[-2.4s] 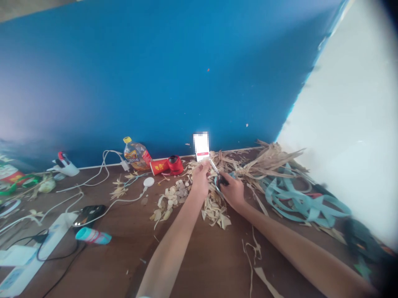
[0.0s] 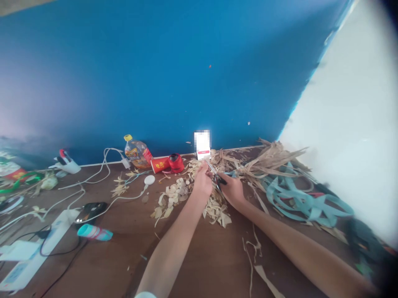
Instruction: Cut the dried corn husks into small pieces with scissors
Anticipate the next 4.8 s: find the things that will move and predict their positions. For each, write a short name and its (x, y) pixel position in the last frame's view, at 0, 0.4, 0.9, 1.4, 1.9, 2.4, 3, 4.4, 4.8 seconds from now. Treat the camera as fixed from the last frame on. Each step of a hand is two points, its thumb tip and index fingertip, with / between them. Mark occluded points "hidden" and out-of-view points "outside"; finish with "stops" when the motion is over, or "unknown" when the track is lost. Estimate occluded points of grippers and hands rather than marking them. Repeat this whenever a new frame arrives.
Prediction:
black-handled scissors: (218, 176) (218, 176) (218, 177) (217, 179) (218, 176) (222, 174) (223, 175) (227, 169) (227, 168)
left hand: (208, 161)/(207, 165) (206, 160)/(206, 165) (207, 161)/(207, 164) (204, 162)/(203, 164) (205, 165)/(205, 169) (205, 170)/(204, 174) (204, 172)/(204, 176) (206, 165)/(206, 170) (206, 163)/(206, 168)
right hand: (222, 181)/(217, 174) (221, 180)/(217, 174) (220, 181)/(216, 174) (219, 183)/(213, 183) (219, 180)/(214, 176) (226, 179)/(219, 175) (229, 180)/(225, 182) (231, 173)/(227, 173) (231, 171)/(227, 171)

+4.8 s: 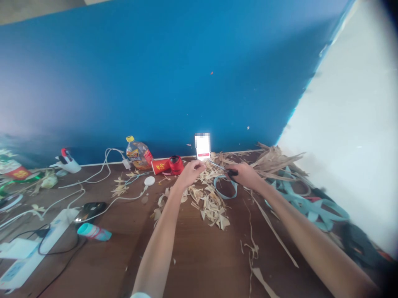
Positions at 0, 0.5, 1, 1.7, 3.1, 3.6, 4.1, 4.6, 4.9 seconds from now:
black-handled scissors: (227, 171) (225, 171) (225, 170) (224, 171) (223, 172) (219, 175) stops
left hand: (206, 166)/(206, 170) (210, 167)/(208, 169) (209, 166)/(211, 173) (212, 167)/(213, 166) (210, 163)/(209, 166) (205, 161)/(204, 167) stops
right hand: (230, 174)/(226, 174) (227, 175)/(222, 172) (226, 175)/(222, 172) (226, 175)/(221, 172) (225, 176)/(220, 173) (220, 181)/(214, 175) stops

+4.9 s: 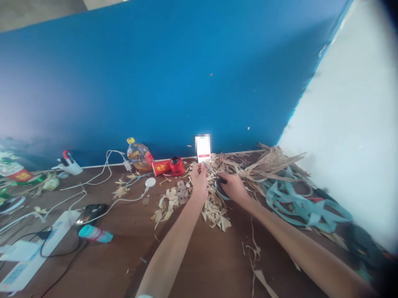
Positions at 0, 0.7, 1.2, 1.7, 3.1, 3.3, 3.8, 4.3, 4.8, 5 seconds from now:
black-handled scissors: (218, 178) (220, 175) (222, 175) (225, 173) (229, 176) (231, 173) (226, 171) (220, 175) stops
left hand: (204, 163)/(205, 168) (206, 163)/(206, 167) (207, 164)/(207, 167) (206, 165)/(207, 167) (209, 172)/(207, 175) (209, 171)/(208, 175) (208, 162)/(207, 166) stops
right hand: (222, 181)/(214, 177) (223, 179)/(216, 177) (226, 179)/(224, 182) (225, 178)/(220, 176) (235, 179)/(230, 182) (237, 174)/(230, 175) (227, 174)/(226, 177) (226, 179)/(222, 179) (224, 176)/(221, 177) (223, 177)/(219, 176)

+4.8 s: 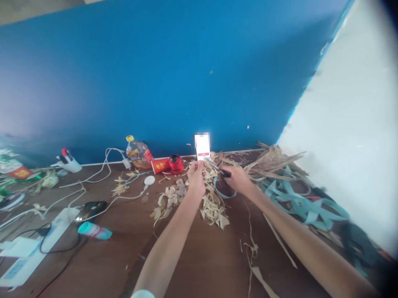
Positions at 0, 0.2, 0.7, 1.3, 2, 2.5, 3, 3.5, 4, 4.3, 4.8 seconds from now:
right hand: (223, 175)/(220, 176) (222, 176)/(218, 175) (223, 175)/(221, 177) (223, 176)/(221, 178) (226, 174)/(223, 176) (230, 173)/(227, 174) (223, 177)/(218, 174) (223, 178)/(216, 174) (222, 178)/(216, 176) (220, 178)/(216, 174) (227, 172)/(222, 166)

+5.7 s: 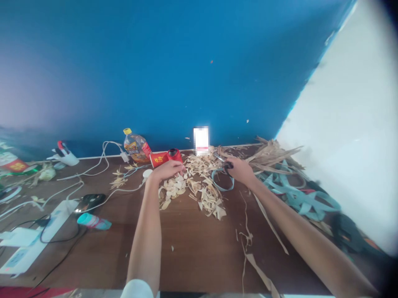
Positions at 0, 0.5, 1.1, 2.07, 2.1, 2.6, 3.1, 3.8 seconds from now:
black-handled scissors: (225, 163) (225, 166) (246, 149) (250, 139) (251, 139) (260, 139) (282, 135) (246, 140)
bundle of dried corn husks: (269, 156) (269, 156) (270, 150) (249, 134) (250, 135) (243, 151) (234, 149) (243, 147)
tangled light blue strap: (295, 195) (295, 195) (295, 195) (295, 182) (295, 181) (297, 194) (271, 185) (291, 197)
left hand: (186, 168)/(185, 172) (209, 173)/(209, 172) (227, 161)/(225, 161) (226, 149)/(229, 151) (227, 149)/(230, 151) (216, 152)/(219, 155) (196, 146)/(203, 149) (223, 147)/(225, 151)
right hand: (228, 168)/(225, 167) (232, 171)/(228, 165) (247, 156)/(247, 151) unknown

